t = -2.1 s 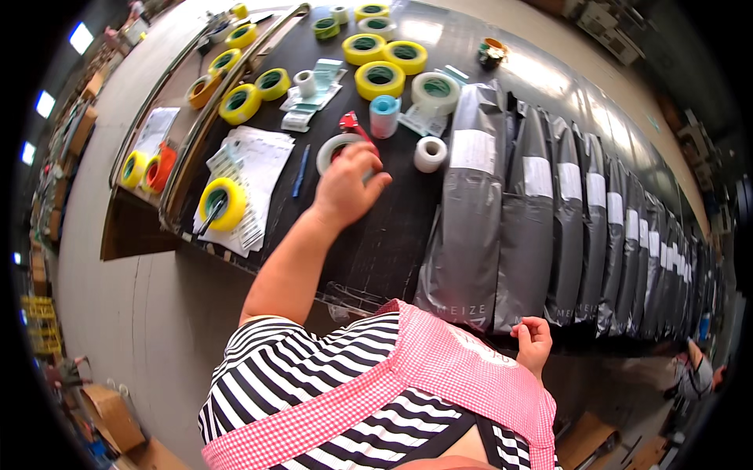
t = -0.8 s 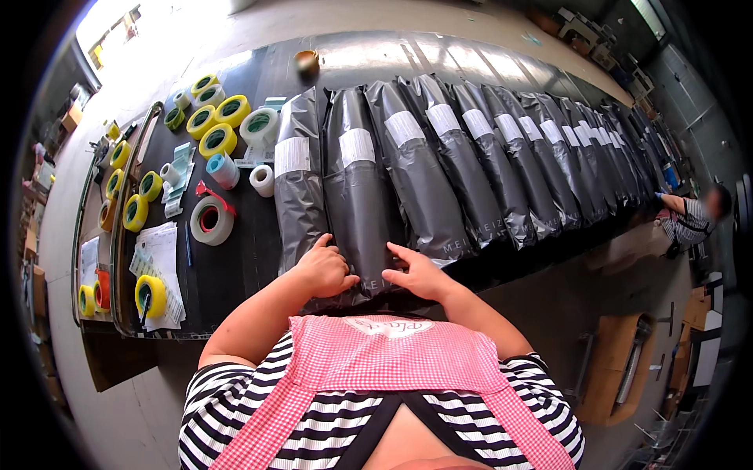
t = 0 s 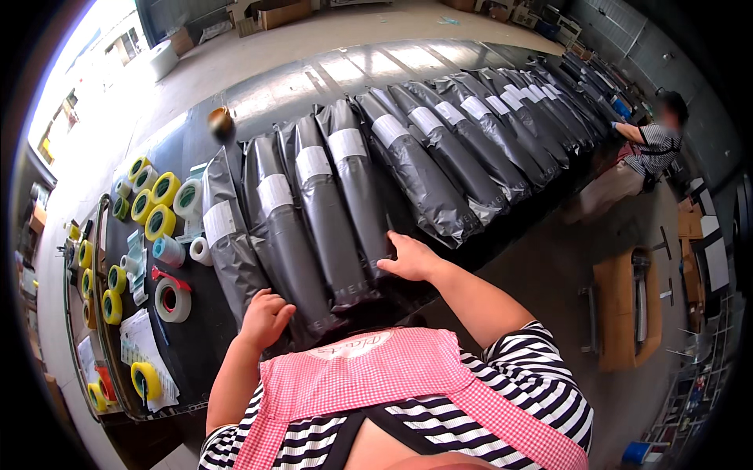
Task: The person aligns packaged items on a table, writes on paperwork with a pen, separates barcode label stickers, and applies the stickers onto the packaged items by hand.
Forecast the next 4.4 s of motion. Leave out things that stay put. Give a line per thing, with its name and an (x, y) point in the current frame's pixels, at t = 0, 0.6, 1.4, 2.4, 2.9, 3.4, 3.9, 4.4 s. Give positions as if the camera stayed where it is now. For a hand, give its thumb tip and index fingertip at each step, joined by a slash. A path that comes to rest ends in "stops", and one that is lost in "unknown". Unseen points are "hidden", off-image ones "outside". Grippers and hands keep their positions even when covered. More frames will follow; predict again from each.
long gray mailer package: (326, 211) (307, 211) stops
long gray mailer package: (451, 159) (443, 160) (433, 156) (433, 156) (433, 156) (433, 156) (415, 159) (452, 148)
long gray mailer package: (500, 139) (500, 139) (500, 139) (500, 139) (500, 139) (500, 139) (500, 139) (475, 134)
long gray mailer package: (522, 133) (522, 133) (518, 130) (507, 134) (507, 134) (507, 134) (507, 134) (483, 133)
long gray mailer package: (537, 127) (537, 127) (537, 127) (517, 136) (503, 140) (493, 142) (493, 142) (477, 137)
long gray mailer package: hidden (547, 112) (547, 112) (537, 133) (521, 136) (514, 144) (514, 144) (492, 132)
long gray mailer package: hidden (553, 116) (553, 116) (553, 116) (553, 116) (541, 123) (534, 130) (506, 118)
long gray mailer package: hidden (561, 113) (561, 113) (561, 113) (561, 113) (558, 119) (548, 133) (534, 112)
left hand: (293, 309)/(284, 315) (412, 248)/(399, 254) (422, 232)/(412, 236) (434, 214)/(426, 219) (432, 198)/(419, 199) (430, 201)/(417, 198) (415, 196)/(389, 178) (421, 223)/(393, 231)
right hand: (381, 265)/(394, 231) (458, 193)/(469, 167) (513, 135)/(508, 150) (517, 166)/(526, 157) (520, 153)/(525, 136) (538, 146)/(544, 135) (548, 134)/(539, 130) (521, 129)/(508, 125)

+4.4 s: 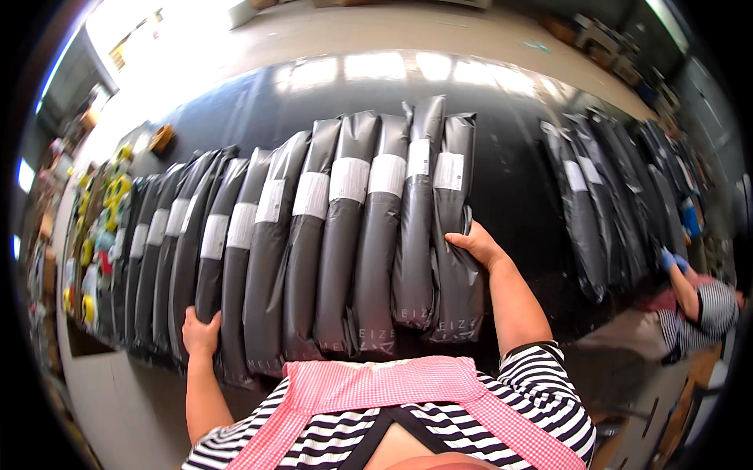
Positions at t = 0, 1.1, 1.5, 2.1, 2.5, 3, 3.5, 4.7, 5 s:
long gray mailer package: (118, 270) (118, 270) (118, 270) (118, 270) (118, 270) (131, 276) (137, 278) (141, 269) (137, 271)
long gray mailer package: (134, 270) (134, 270) (134, 270) (134, 270) (134, 270) (140, 285) (146, 284) (155, 279) (151, 278)
long gray mailer package: (151, 261) (151, 261) (151, 261) (151, 261) (158, 272) (165, 273) stops
long gray mailer package: (166, 255) (166, 255) (166, 255) (162, 271) (170, 270) (185, 263) stops
long gray mailer package: (188, 249) (188, 249) (173, 272) (185, 280) (185, 280) (196, 266) (187, 271) (199, 273) (199, 268)
long gray mailer package: (211, 270) (209, 279) (206, 293) (206, 293) (204, 270) (200, 263) stops
long gray mailer package: (235, 270) (236, 288) (230, 293) (230, 293) (229, 268) (214, 269) stops
long gray mailer package: (415, 214) (417, 216) (424, 219) (420, 236) stops
left hand: (218, 315)/(195, 310) (229, 294)/(202, 271) (197, 303)/(179, 286) (166, 308)/(150, 286) (183, 316)/(159, 286) (137, 309)/(122, 284) (150, 321)/(135, 289) (146, 263)/(148, 250) (144, 266)/(147, 254)
right hand: (445, 238)/(443, 219) (415, 230)/(441, 202) (427, 246)/(447, 223) (261, 378)/(231, 344) (257, 344)/(228, 308) (198, 282)/(221, 248) (197, 275)/(221, 239) (193, 267)/(228, 244) (186, 276)/(221, 248)

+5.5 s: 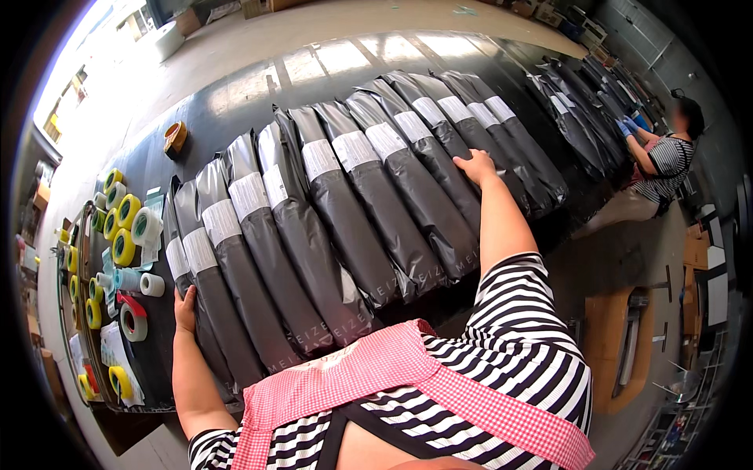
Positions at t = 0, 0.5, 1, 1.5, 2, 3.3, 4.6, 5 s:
long gray mailer package: (271, 249) (274, 244) (270, 247) (270, 249) (238, 273) hidden hidden hidden
long gray mailer package: (306, 235) (305, 233) (303, 236) (303, 237) (255, 267) hidden hidden hidden
long gray mailer package: (345, 211) (346, 208) (341, 213) (335, 217) (273, 258) hidden hidden hidden
long gray mailer package: (386, 202) (384, 199) (380, 207) (368, 206) (290, 254) hidden hidden hidden
long gray mailer package: (420, 188) (417, 187) (415, 195) (398, 194) (308, 250) hidden hidden hidden
long gray mailer package: (445, 168) (439, 168) (438, 175) (424, 174) (319, 239) hidden hidden hidden
strip of barcode stickers: hidden hidden hidden hidden (128, 367) (128, 367) (118, 338) (103, 337)
left hand: (190, 286)/(187, 277) (189, 285)/(186, 275) (190, 283)/(186, 273) (197, 279)/(167, 268) (218, 373)/(197, 348) (105, 373)/(105, 369) (98, 337)/(96, 331) (80, 337)/(71, 321)

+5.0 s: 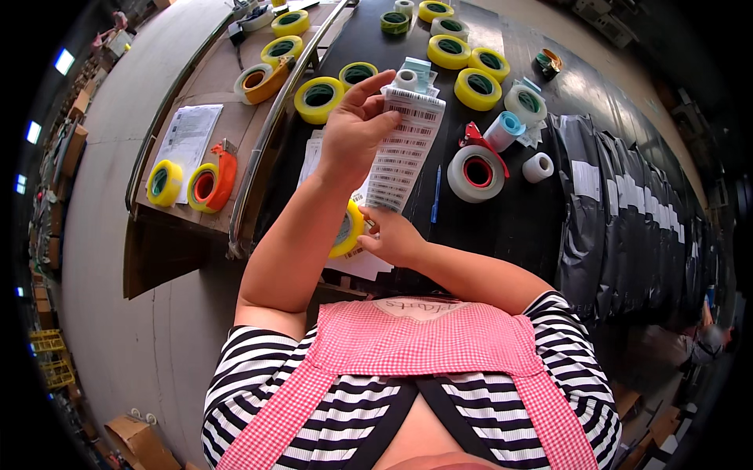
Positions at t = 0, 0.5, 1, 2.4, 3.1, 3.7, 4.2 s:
strip of barcode stickers: (402, 150) (428, 163) (431, 215) (385, 225) (382, 218) (311, 200) (254, 191)
blue pen: (437, 194) hidden hidden (434, 200) (434, 204) (447, 191) (430, 174)
left hand: (400, 117)/(398, 77) (420, 153)/(413, 90) (412, 224)/(422, 213) (374, 208)/(379, 207) (371, 196)/(372, 200) (259, 169)/(262, 163) (211, 179)/(211, 165)
right hand: (360, 237)/(362, 210) (453, 184)/(459, 159) (441, 175)/(418, 182) (436, 202)/(434, 198) (431, 201)/(428, 189) (428, 190)/(431, 186) (408, 170)/(412, 171)

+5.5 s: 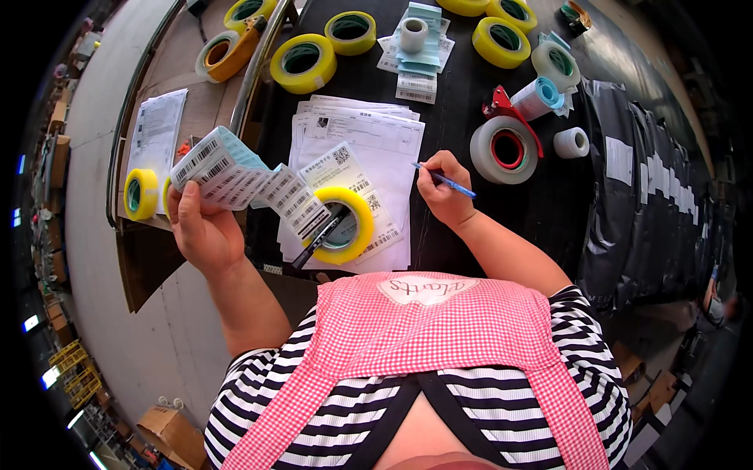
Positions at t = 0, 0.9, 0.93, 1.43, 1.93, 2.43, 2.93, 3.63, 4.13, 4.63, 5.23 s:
strip of barcode stickers: (247, 184) (251, 183) (251, 183) (253, 178) (249, 185) (353, 201) (424, 163) (537, 286) (610, 285) (598, 271) (550, 227)
blue pen: (445, 181) (434, 176) (434, 176) (430, 177) (432, 193) hidden hidden (388, 186) stops
left hand: (186, 187)/(185, 166) (194, 182)/(191, 165) (195, 181)/(192, 164) (196, 178)/(194, 163) (192, 185)/(186, 162) (317, 216)/(272, 152) (312, 83)/(269, 39) (598, 281)/(596, 272) (641, 277)/(643, 271) (630, 257)/(637, 242) (608, 205)/(600, 203)
right hand: (422, 169)/(429, 170) (414, 164)/(422, 165) (414, 164)/(422, 166) (413, 166)/(421, 169) (417, 178)/(422, 171) (423, 212)/(422, 180) (490, 264)/(494, 235) (606, 275)/(627, 247) (631, 279)/(640, 268) (630, 267)/(635, 255) (625, 205)/(625, 206)

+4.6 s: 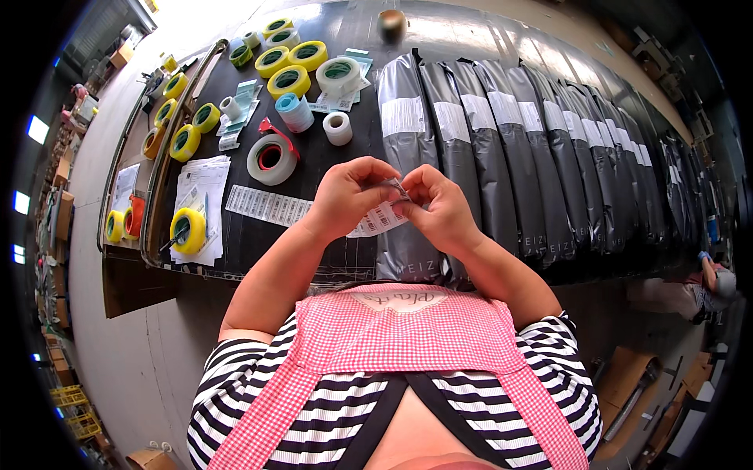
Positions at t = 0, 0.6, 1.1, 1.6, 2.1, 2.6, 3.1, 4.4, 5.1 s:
strip of barcode stickers: (300, 213) (306, 203) (318, 210) (319, 210) (318, 211) (309, 193) (338, 177) (371, 167) (371, 165)
left hand: (392, 196)/(393, 174) (385, 163)/(377, 166) (424, 193)/(409, 186) (425, 193)/(410, 187) (425, 191)/(411, 187) (397, 142)/(390, 146) (422, 152)/(418, 147) (458, 182)/(447, 177) (456, 182)/(447, 177)
right hand: (394, 207)/(404, 192) (408, 154)/(411, 155) (402, 95)/(409, 81) (402, 98)/(406, 84) (396, 89)/(403, 69) (400, 155)/(400, 142) (436, 154)/(436, 152) (437, 106)/(438, 101) (429, 95)/(443, 82)

